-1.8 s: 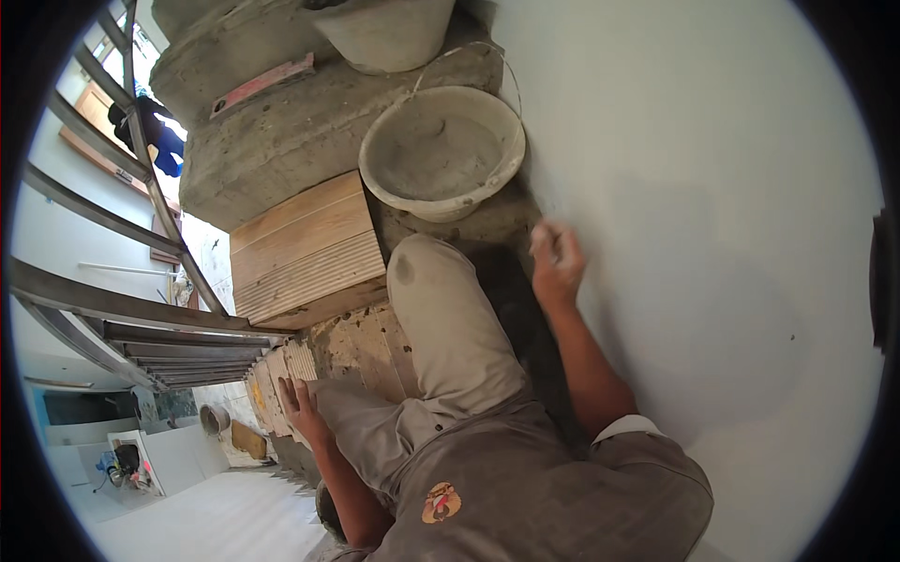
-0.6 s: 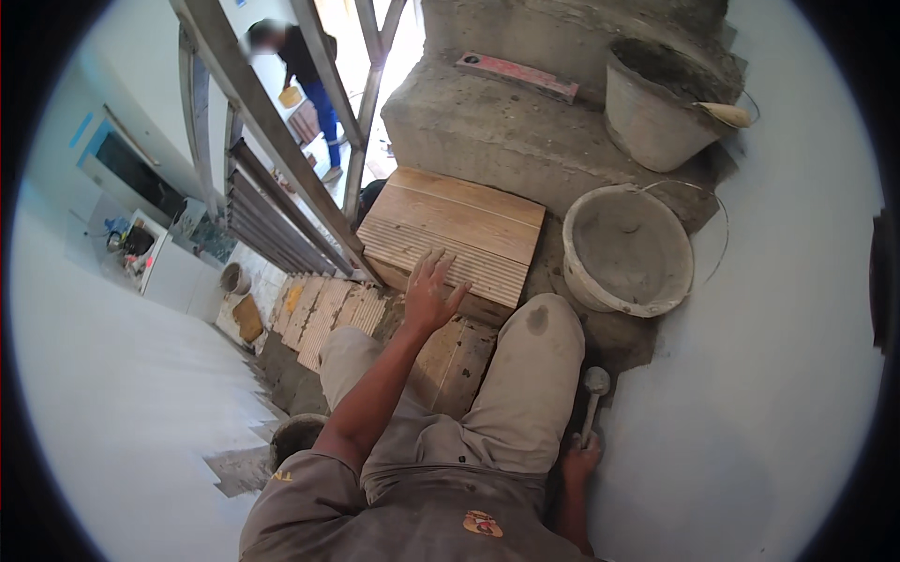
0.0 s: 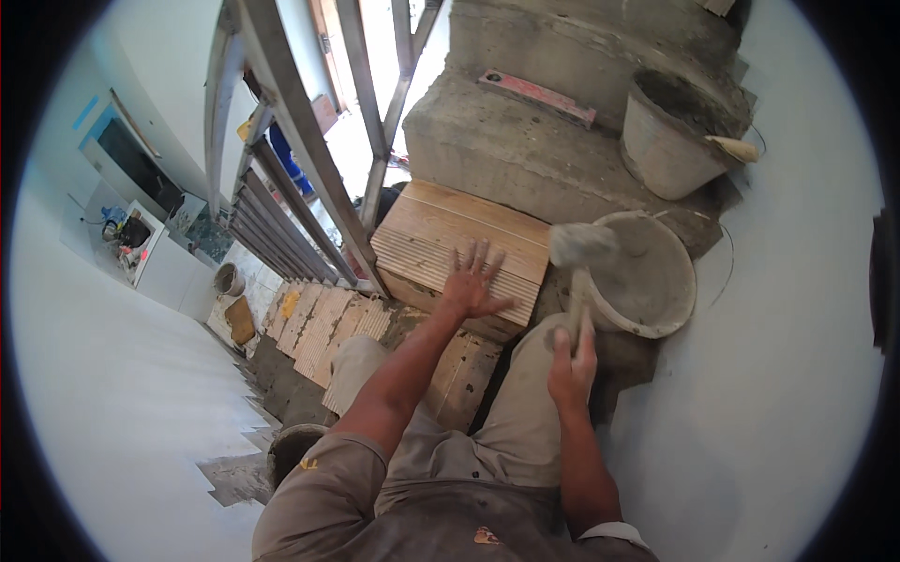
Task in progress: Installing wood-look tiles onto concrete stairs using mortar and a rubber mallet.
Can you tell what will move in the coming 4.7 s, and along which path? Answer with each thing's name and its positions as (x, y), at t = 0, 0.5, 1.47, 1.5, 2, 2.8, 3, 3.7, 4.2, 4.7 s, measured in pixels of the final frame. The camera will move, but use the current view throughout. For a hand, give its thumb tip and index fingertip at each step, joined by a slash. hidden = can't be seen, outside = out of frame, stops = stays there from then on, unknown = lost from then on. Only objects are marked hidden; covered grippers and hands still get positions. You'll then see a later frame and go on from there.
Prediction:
rubber mallet with wooden handle: (579, 278) (543, 241) (540, 250) (539, 248) (542, 251) (535, 256) (521, 261) (526, 259) (536, 255) (528, 257)
left hand: (516, 299)/(499, 248) (499, 330)/(508, 263) unknown
right hand: (563, 335)/(580, 313) (541, 264)/(530, 271) (538, 266)/(528, 274) (538, 266)/(527, 276) (537, 273)/(526, 283) (529, 280)/(527, 288) (512, 287)/(514, 293) (525, 282)/(505, 290) (536, 277)/(515, 286) (522, 283)/(508, 290)

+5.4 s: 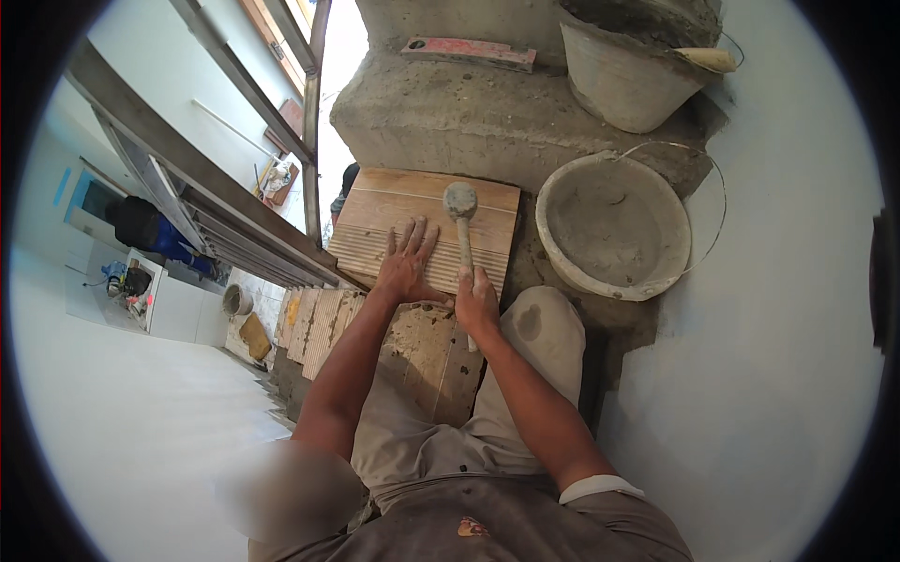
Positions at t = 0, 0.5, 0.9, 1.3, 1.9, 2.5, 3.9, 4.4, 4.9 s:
rubber mallet with wooden handle: (464, 236) (501, 230) (474, 207) (479, 188) (463, 202) (454, 206) (507, 226) (471, 233) (376, 229)
right hand: (465, 266)/(467, 276) (501, 253)/(490, 265) (488, 239)/(479, 247) (490, 213)/(491, 219) (477, 226)/(480, 227) (474, 232)/(476, 228) (516, 247)/(503, 255) (485, 257)/(473, 269) (389, 234)/(391, 253)

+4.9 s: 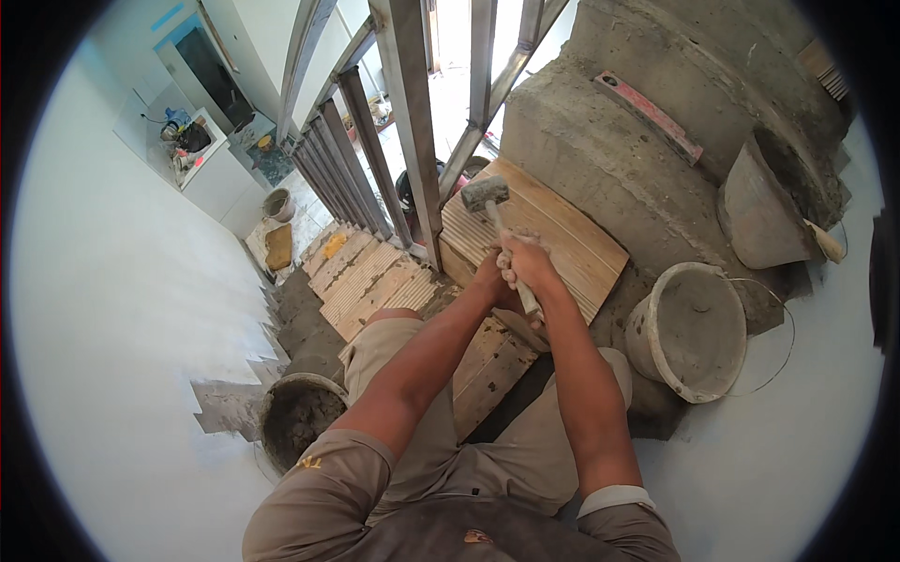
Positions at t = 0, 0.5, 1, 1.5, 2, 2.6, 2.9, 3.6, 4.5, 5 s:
rubber mallet with wooden handle: (496, 221) (512, 237) (581, 247) (607, 275) (610, 317) (613, 312) (611, 312) (615, 299) (610, 316) (596, 386)
left hand: (530, 316)/(541, 259) (525, 291)/(540, 248) unknown
right hand: (508, 232)/(497, 250) (523, 259)/(505, 267) (580, 262)/(567, 271) (608, 291)/(594, 301) (605, 342)/(590, 352) (604, 331)/(594, 346) (604, 332)/(594, 348) (614, 317)/(601, 313) (597, 340)/(588, 347) (577, 388)/(564, 385)

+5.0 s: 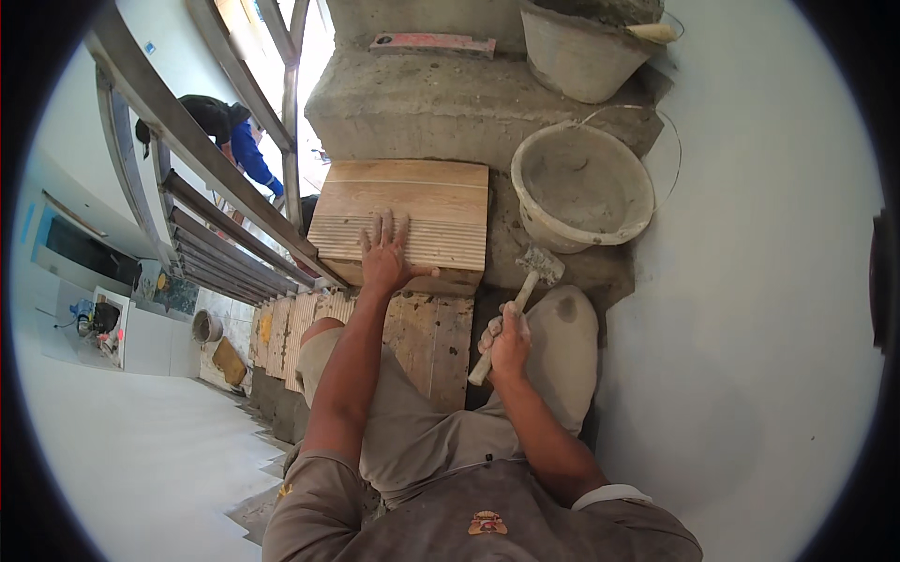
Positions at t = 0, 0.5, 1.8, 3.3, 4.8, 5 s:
rubber mallet with wooden handle: (526, 291) (501, 270) (491, 259) (516, 284) (501, 268) (509, 293)
right hand: (508, 303)/(498, 308) (471, 284)/(472, 284) (470, 292)/(480, 281) (496, 297)/(493, 311) (480, 290)/(482, 298) (504, 323)/(514, 320)

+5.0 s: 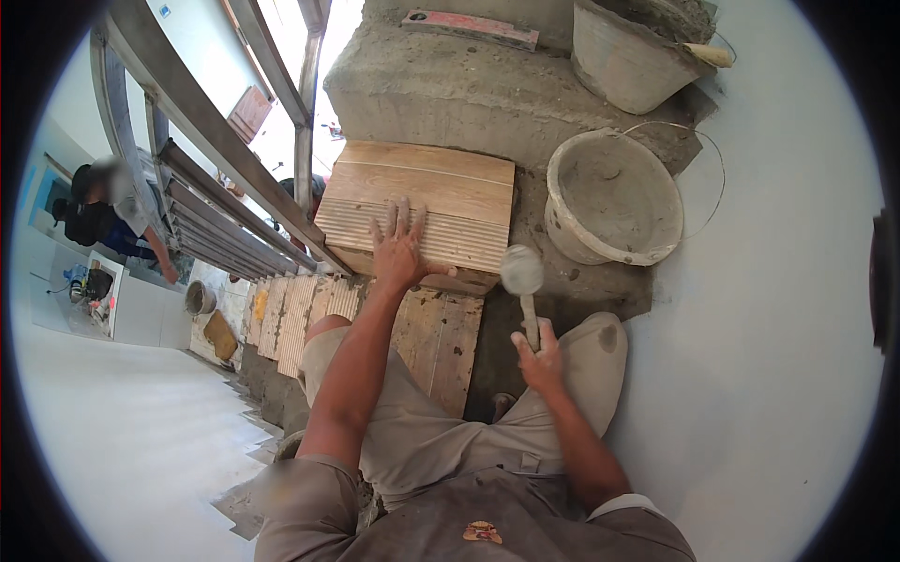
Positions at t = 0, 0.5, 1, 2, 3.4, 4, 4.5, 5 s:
rubber mallet with wooden handle: (527, 301) (513, 325) (493, 351) (491, 322) (506, 308) (486, 323) (492, 352) (500, 366)
left hand: (452, 277)/(421, 206) (460, 278)/(396, 232) unknown
right hand: (520, 331)/(529, 328) (530, 342)/(548, 333) (511, 358)/(524, 344) (498, 356)/(513, 346) (520, 337)/(538, 324) (504, 334)/(525, 322) (512, 354)/(531, 340) (519, 362)/(537, 344)

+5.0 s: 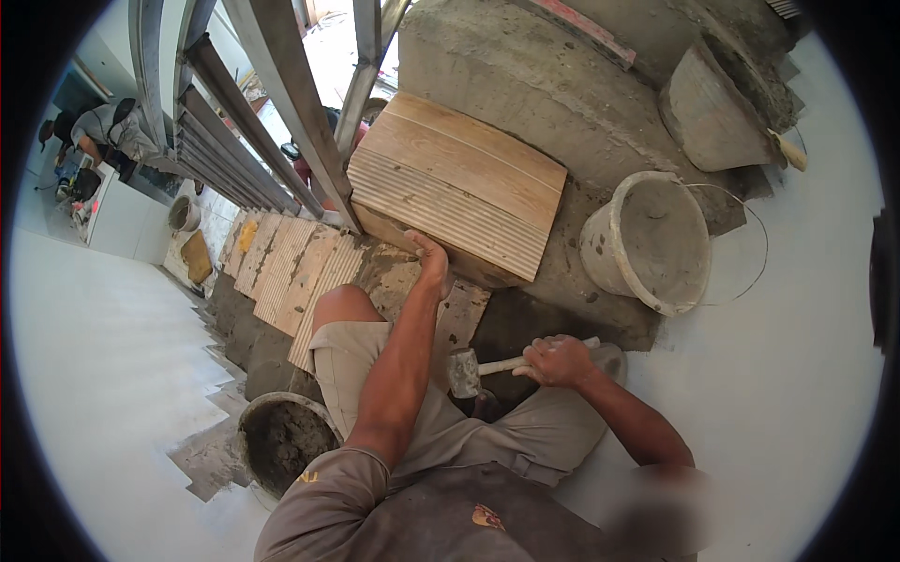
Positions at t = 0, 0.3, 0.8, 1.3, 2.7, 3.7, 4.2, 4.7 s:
rubber mallet with wooden handle: (496, 367) (491, 321) (492, 329) (494, 333) (502, 302) (474, 374) (496, 365) (529, 334)
right hand: (517, 367)/(537, 354) (512, 340)/(535, 333) (514, 343)/(539, 336) (512, 347)/(535, 341) (511, 330)/(535, 321) (500, 373)/(522, 354) (516, 381)/(535, 370) (553, 353)/(573, 348)

